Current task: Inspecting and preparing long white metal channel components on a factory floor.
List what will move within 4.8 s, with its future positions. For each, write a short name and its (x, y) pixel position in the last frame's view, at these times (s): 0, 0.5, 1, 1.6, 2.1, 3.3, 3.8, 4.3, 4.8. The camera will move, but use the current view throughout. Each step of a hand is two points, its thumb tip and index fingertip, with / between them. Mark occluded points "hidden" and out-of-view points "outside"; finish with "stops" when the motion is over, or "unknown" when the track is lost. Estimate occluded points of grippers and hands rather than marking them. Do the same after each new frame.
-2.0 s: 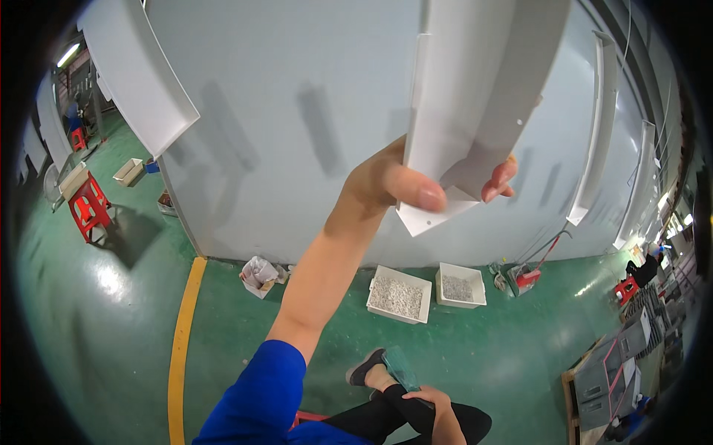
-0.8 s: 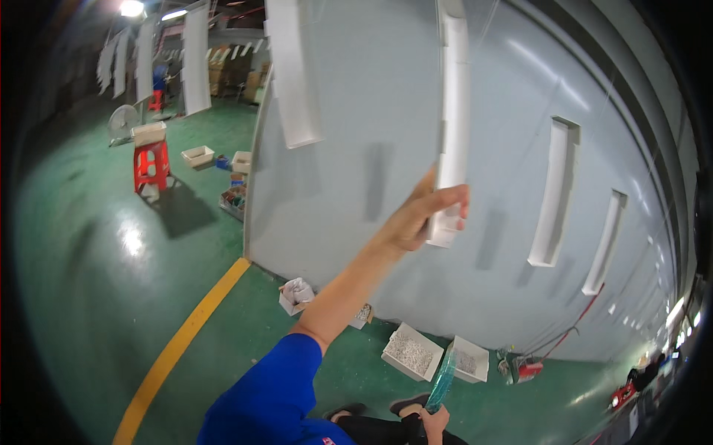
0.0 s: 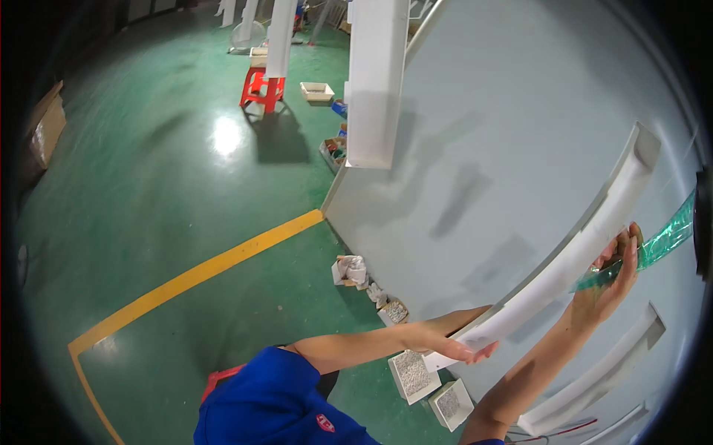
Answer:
long white metal channel: (574, 258) (537, 191) (561, 203) (502, 140) (617, 414) hidden hidden hidden hidden
translucent green sticker sheet: (652, 247) (637, 198) (646, 210) (592, 150) (643, 402) hidden hidden hidden hidden
left hand: (467, 359)/(506, 330) (451, 304)/(491, 285) (506, 354)/(527, 284) (476, 333)/(484, 205) outside/(609, 397) unknown
right hand: (633, 244)/(628, 222) (609, 184)/(605, 188) (610, 203)/(608, 202) (542, 212)/(559, 195) outside/(592, 442) unknown

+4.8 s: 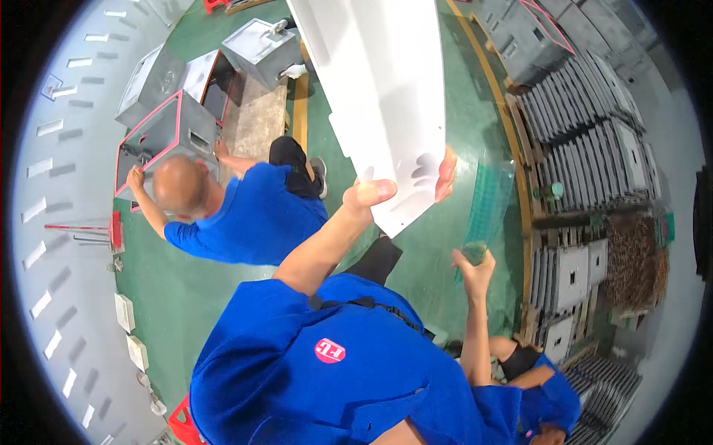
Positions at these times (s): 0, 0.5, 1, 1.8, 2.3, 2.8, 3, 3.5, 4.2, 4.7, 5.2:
long white metal channel: (379, 78) outside outside outside outside outside outside outside stops
translucent green sticker sheet: (488, 211) (504, 135) (458, 10) outside outside outside outside hidden hidden outside outside
left hand: (390, 192)/(442, 107) outside outside outside outside outside outside outside outside stops
right hand: (456, 252)/(463, 251) (493, 149)/(496, 150) (470, 25)/(472, 26) outside outside outside outside outside outside outside outside

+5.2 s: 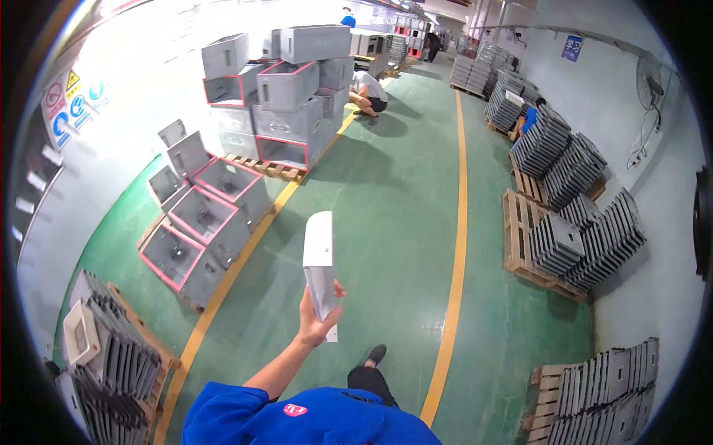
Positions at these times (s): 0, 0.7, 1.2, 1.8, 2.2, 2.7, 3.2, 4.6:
long white metal channel: (320, 269) (389, 108) (416, 77) (426, 61) (421, 50) (415, 43) (406, 41) (358, 26)
translucent green sticker sheet: (428, 359) (453, 211) (454, 162) (455, 114) (455, 96) (442, 80) (433, 69) (361, 34)
left hand: (337, 308)/(328, 280) (403, 119)/(397, 114) (427, 83)/(423, 80) (431, 66)/(427, 62) (428, 54)/(425, 53) (421, 47)/(418, 46) (411, 43)/(408, 42) (360, 28)/(359, 27)
right hand: (415, 408)/(426, 399) (458, 222)/(462, 221) (451, 161)/(453, 163) (451, 127)/(452, 129) (458, 99)/(461, 100) (446, 98)/(448, 100) (436, 72)/(437, 72) (365, 36)/(365, 36)

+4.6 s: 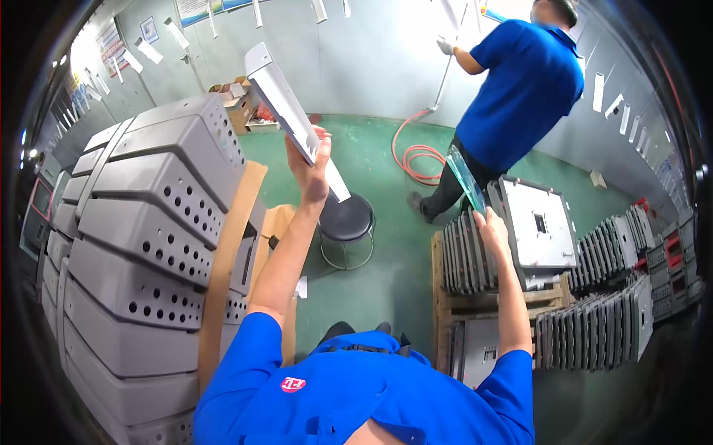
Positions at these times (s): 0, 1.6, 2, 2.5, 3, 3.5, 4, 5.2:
long white metal channel: (292, 117) outside (444, 4) outside (459, 2) (458, 6) (464, 13) (395, 43)
translucent green sticker sheet: (466, 181) (440, 59) (440, 62) (443, 61) (430, 76) (436, 78) (440, 88) (396, 181)
left hand: (325, 142)/(310, 127) (456, 15)/(453, 11) (456, 17)/(454, 14) (463, 22)/(462, 19) (463, 30)/(460, 22) (471, 45)/(460, 33) (469, 57)/(460, 52) (337, 186)/(341, 190)
right hand: (473, 214)/(483, 217) (459, 66)/(460, 63) (459, 65)/(460, 65) (460, 68)/(462, 68) (452, 83)/(453, 83) (454, 84)/(455, 82) (456, 94)/(456, 93) (421, 182)/(420, 183)

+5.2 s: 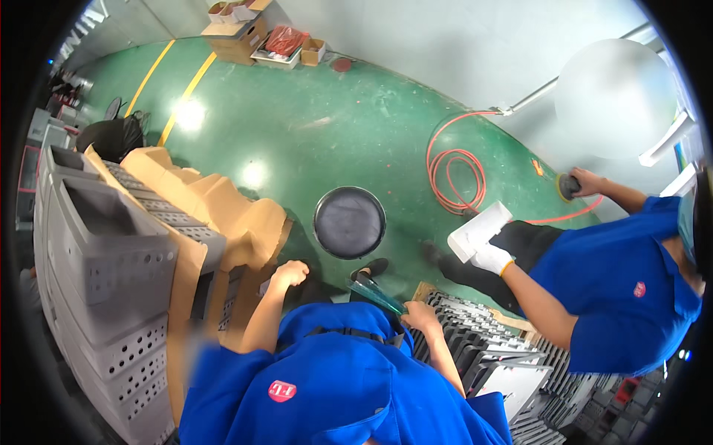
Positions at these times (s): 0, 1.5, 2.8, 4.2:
translucent green sticker sheet: (377, 295) (370, 322) (394, 287) (404, 274)
left hand: (299, 276)/(306, 272) (265, 290)/(268, 290) (301, 242)/(307, 241) (331, 237)/(329, 237)
right hand: (405, 316)/(406, 310) (378, 344)/(379, 343) (387, 303)/(393, 306) (396, 294)/(397, 293)

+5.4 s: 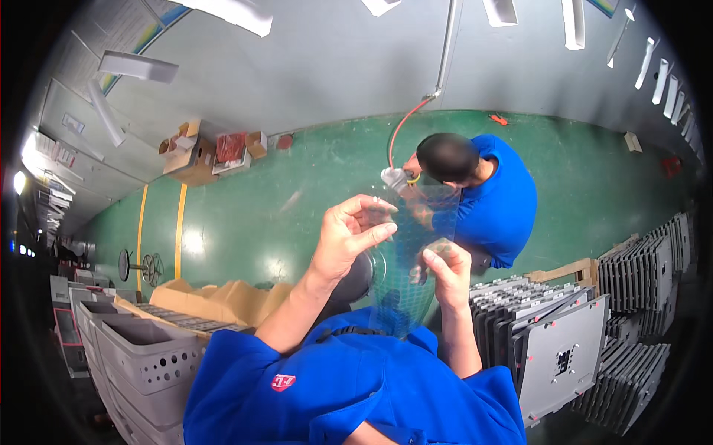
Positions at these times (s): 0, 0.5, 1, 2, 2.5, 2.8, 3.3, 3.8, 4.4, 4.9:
translucent green sticker sheet: (410, 256) (411, 262) (399, 279) (387, 302) (407, 302) (393, 346) (460, 364) (504, 332) (502, 312) (480, 318)
left hand: (390, 228)/(388, 206) (376, 240)/(377, 228) (344, 262)/(354, 260) (384, 273)/(388, 271) (387, 301)/(386, 303) (393, 327)/(393, 328) (470, 343)/(469, 342) (493, 340)/(489, 339) (484, 326)/(481, 325) (478, 326)/(475, 324)
right hand: (426, 252)/(422, 258) (422, 263)/(421, 254) (415, 292)/(408, 288) (397, 276)/(399, 270) (398, 311)/(403, 306) (404, 338)/(408, 332) (478, 348)/(482, 345) (492, 341)/(496, 340) (488, 329)/(492, 325) (480, 328)/(482, 326)

